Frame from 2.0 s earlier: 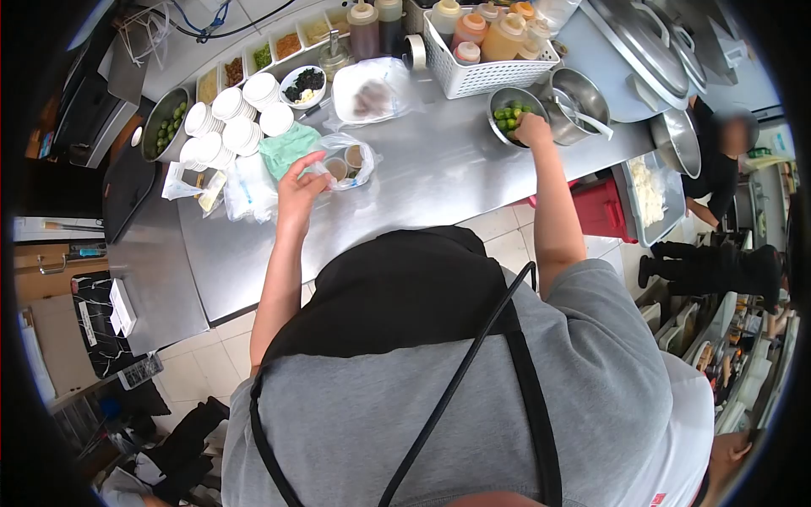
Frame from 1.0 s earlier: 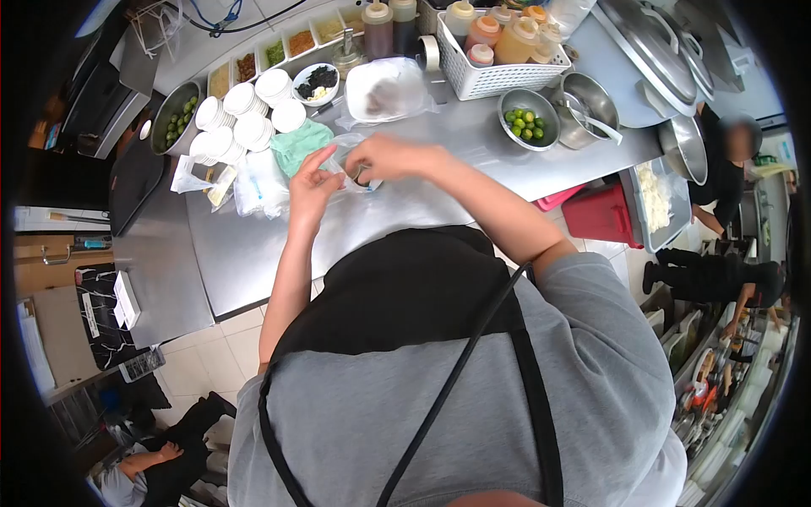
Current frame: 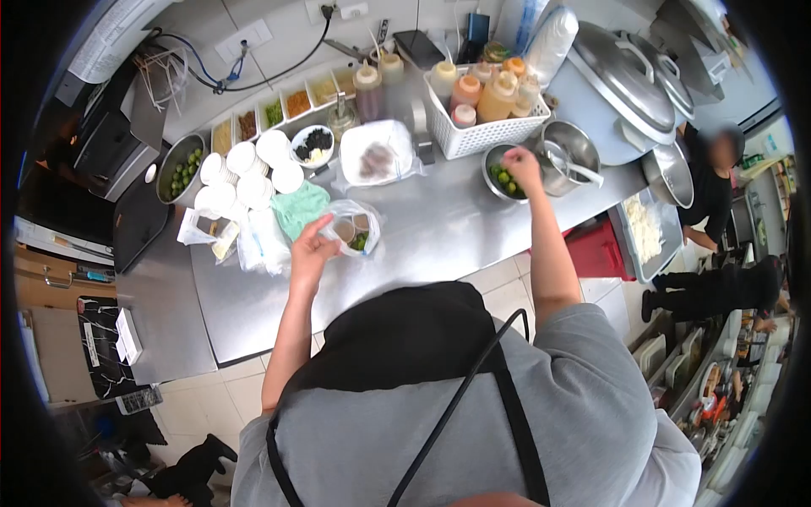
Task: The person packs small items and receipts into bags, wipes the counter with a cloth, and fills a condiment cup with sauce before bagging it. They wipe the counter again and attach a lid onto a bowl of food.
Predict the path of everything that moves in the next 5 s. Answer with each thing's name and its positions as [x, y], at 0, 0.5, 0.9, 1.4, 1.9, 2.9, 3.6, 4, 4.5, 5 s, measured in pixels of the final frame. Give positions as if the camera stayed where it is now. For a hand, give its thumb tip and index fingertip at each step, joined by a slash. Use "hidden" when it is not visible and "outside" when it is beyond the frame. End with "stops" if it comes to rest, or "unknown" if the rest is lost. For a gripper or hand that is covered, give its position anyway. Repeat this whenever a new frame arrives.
clear plastic bag with sauce cups: [352, 229] [352, 229] [352, 229] [350, 232] [344, 240] [348, 245] [335, 239] [336, 239] [350, 236] [343, 240]
small green citrus fruit: hidden hidden [506, 167] [499, 156] [343, 233] hidden hidden hidden hidden hidden
left hand: [337, 245]/[331, 218] [337, 245]/[332, 218] [336, 243]/[332, 217] [337, 247]/[330, 221] [325, 237]/[323, 217] [354, 236]/[328, 219] [358, 240]/[337, 218] [354, 239]/[334, 215] [346, 235]/[337, 225] [345, 239]/[343, 229]
right hand: [503, 162]/[507, 155] [507, 159]/[513, 153] [509, 169]/[510, 167] [490, 164]/[494, 152] [345, 233]/[345, 226] [320, 237]/[322, 229] [317, 226]/[312, 214] [300, 218]/[287, 201] [312, 223]/[304, 208] [326, 253]/[320, 244]

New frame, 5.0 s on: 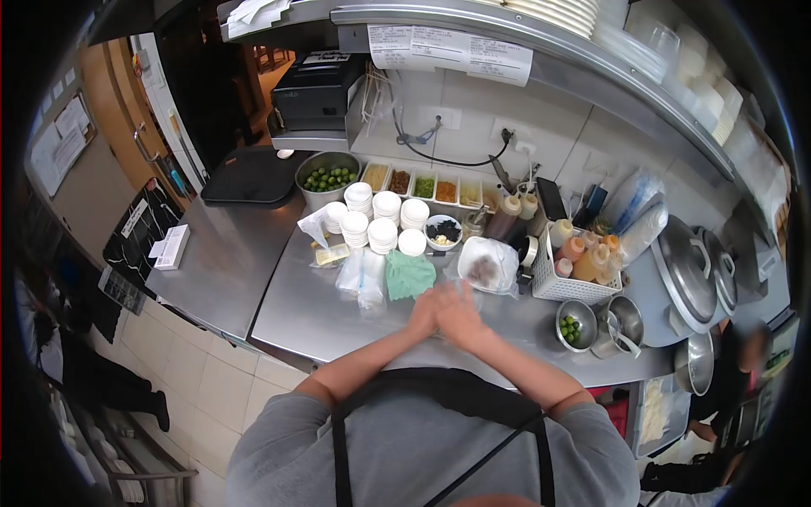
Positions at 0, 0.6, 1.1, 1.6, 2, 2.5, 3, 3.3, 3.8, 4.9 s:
clear plastic bag with sauce cups: [447, 312] [447, 309] [467, 283] [463, 274] [469, 286] [472, 321] [460, 340] [458, 334] [367, 305] [315, 282]
long printed receipt: [392, 46] [392, 46] [392, 46] [392, 46] [392, 46] [392, 46] [392, 46] [392, 46] hidden [401, 122]
left hand: [444, 314]/[447, 305] [449, 296]/[458, 287] [478, 253]/[476, 249] [466, 261]/[466, 254] [470, 278]/[471, 269] [478, 304]/[478, 299] [470, 316]/[465, 313] [473, 309]/[466, 307] [363, 285]/[366, 284] [389, 145]/[393, 127]
right hand: [435, 314]/[434, 305] [500, 309]/[499, 305] [479, 265]/[467, 265] [479, 259]/[477, 260] [498, 266]/[492, 261] [481, 310]/[490, 306] [481, 305]/[482, 298] [481, 287]/[482, 285] [456, 284]/[457, 280] [479, 303]/[481, 298]

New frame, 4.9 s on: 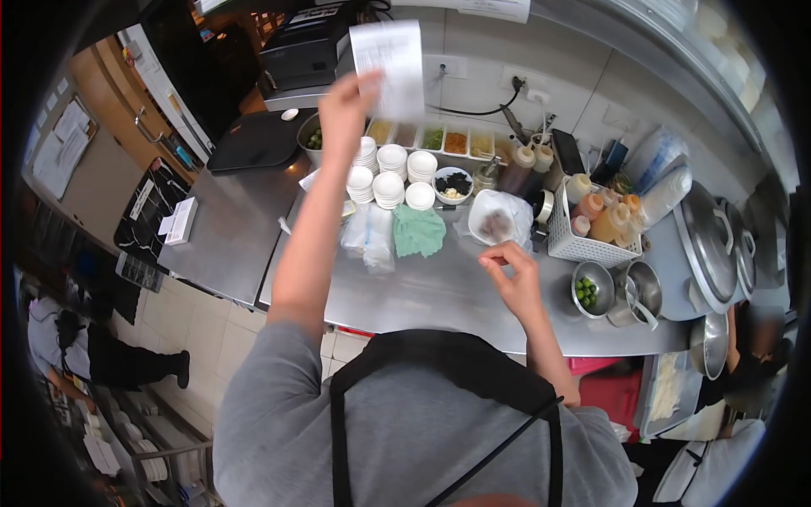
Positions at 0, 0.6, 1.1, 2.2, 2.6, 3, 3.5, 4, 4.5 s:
clear plastic bag with sauce cups: [288, 232] [288, 232] [288, 232] [288, 232] [288, 232] [302, 241] [290, 226] [295, 246] [302, 252]
long printed receipt: [389, 68] [428, 269] [434, 275] [445, 264] [427, 268] [352, 290] [318, 256] [319, 242] [316, 249]
left hand: [377, 93]/[380, 73] [423, 266]/[426, 257] [430, 267]/[435, 262] [441, 255]/[452, 257] [396, 263]/[393, 253] [296, 222]/[290, 218] [309, 229]/[310, 225] [304, 224]/[307, 218] [307, 233]/[304, 225]
right hand: [483, 263]/[485, 256] [541, 233]/[546, 228] [547, 241]/[544, 239] [455, 248]/[454, 244] [433, 268]/[439, 264] [349, 282]/[353, 277] [315, 248]/[321, 244] [314, 223]/[322, 223] [315, 226]/[317, 225]

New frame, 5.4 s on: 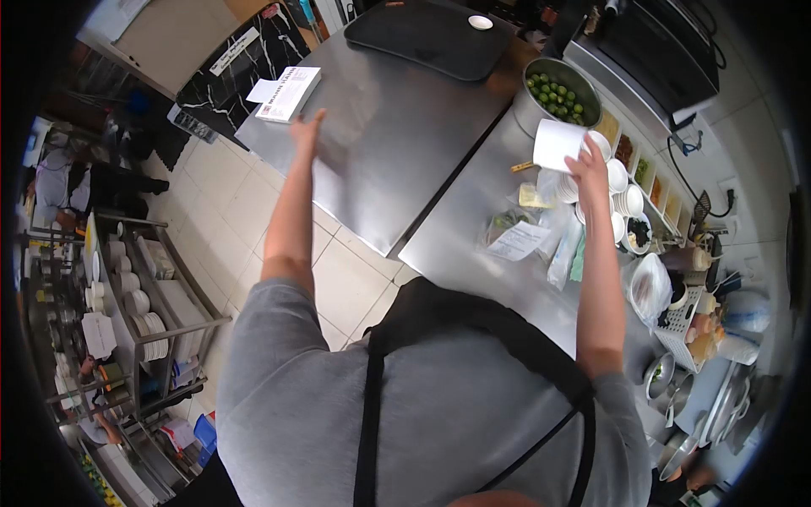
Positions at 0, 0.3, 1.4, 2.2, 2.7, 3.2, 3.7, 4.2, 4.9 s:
short printed receipt: [559, 146] [567, 191] [558, 210] [544, 207] [552, 201] [544, 181] stops
white printed takeout box: [289, 95] [290, 96] [294, 99] [348, 122] [435, 221] [458, 243] stops
left hand: [322, 110]/[301, 112] [273, 106]/[252, 126] [288, 105]/[281, 107] [344, 126]/[348, 126] [424, 238]/[425, 223] [448, 293]/[437, 279] [401, 377]/[397, 370] [407, 406]/[402, 403] [406, 388]/[402, 384]
right hand: [568, 158]/[573, 142] [577, 186]/[576, 176] [567, 206]/[565, 205] [565, 224]/[557, 206] [580, 237]/[574, 223] [603, 271]/[603, 266] [448, 350]/[444, 350] [460, 309]/[464, 301] [465, 287]/[464, 286]

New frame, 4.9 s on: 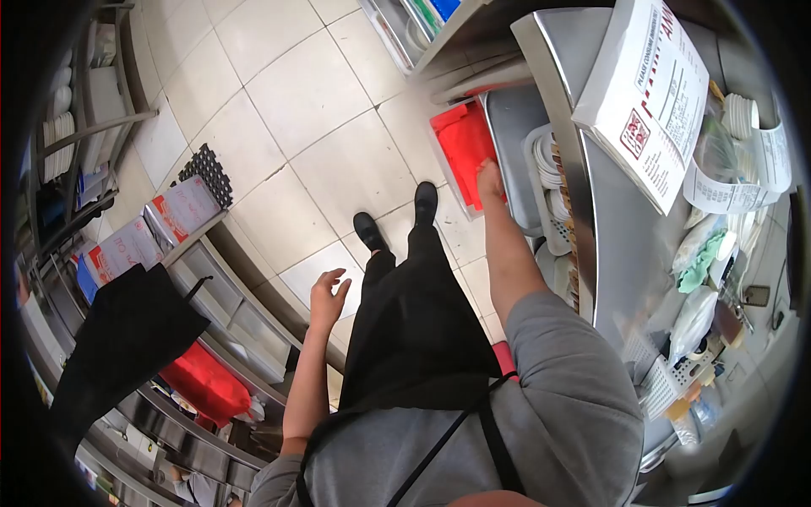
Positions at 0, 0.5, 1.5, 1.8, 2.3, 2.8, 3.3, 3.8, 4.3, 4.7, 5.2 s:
red carrier bag: [465, 152] [383, 236] [442, 484] outside [688, 378] outside outside outside outside [380, 497] outside
left hand: [349, 281]/[344, 271] [360, 265]/[356, 252] [235, 491]/[236, 460] outside [153, 428]/[150, 439] outside outside outside/[297, 501] outside [285, 481]/[273, 475] outside
right hand: [483, 160]/[482, 159] [363, 314]/[370, 305] [546, 503]/[546, 483] outside [703, 418]/[712, 419] outside outside outside outside outside outside

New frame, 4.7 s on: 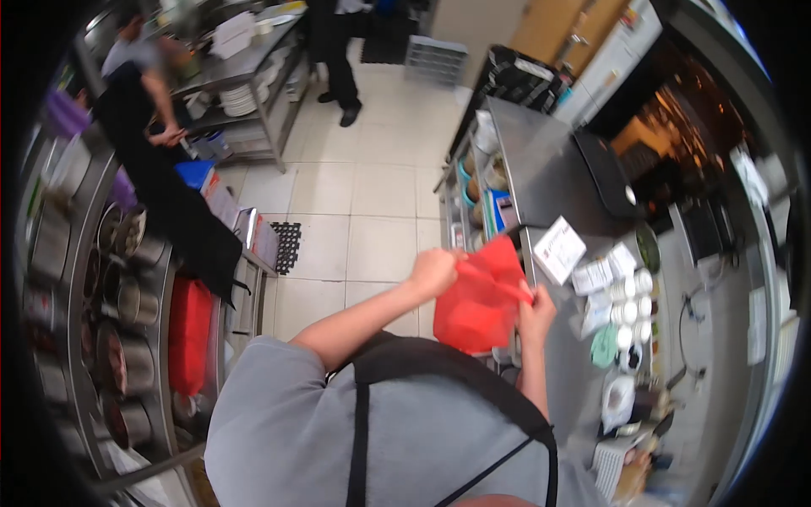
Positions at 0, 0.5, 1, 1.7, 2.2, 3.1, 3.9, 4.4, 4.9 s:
white printed takeout box: [559, 250] [559, 250] [559, 250] [559, 250] [560, 251] [613, 208] [555, 188] [551, 188] [548, 189]
red carrier bag: [479, 298] [489, 289] [504, 312] [447, 316] [468, 315] [569, 220] [560, 167] [565, 177] [561, 177]
left hand: [457, 267]/[463, 257] [452, 267]/[460, 226] [465, 265]/[468, 266] [407, 261]/[417, 259] [437, 277]/[458, 276] [568, 172]/[575, 175] [580, 147]/[592, 157] [558, 141]/[571, 148] [565, 142]/[579, 147]
right hand: [524, 284]/[529, 304] [542, 285]/[544, 293] [487, 330]/[488, 325] [460, 344]/[457, 329] [571, 263]/[569, 277] [617, 218]/[619, 214] [555, 179]/[561, 177] [573, 185]/[571, 191] [565, 177]/[563, 183]

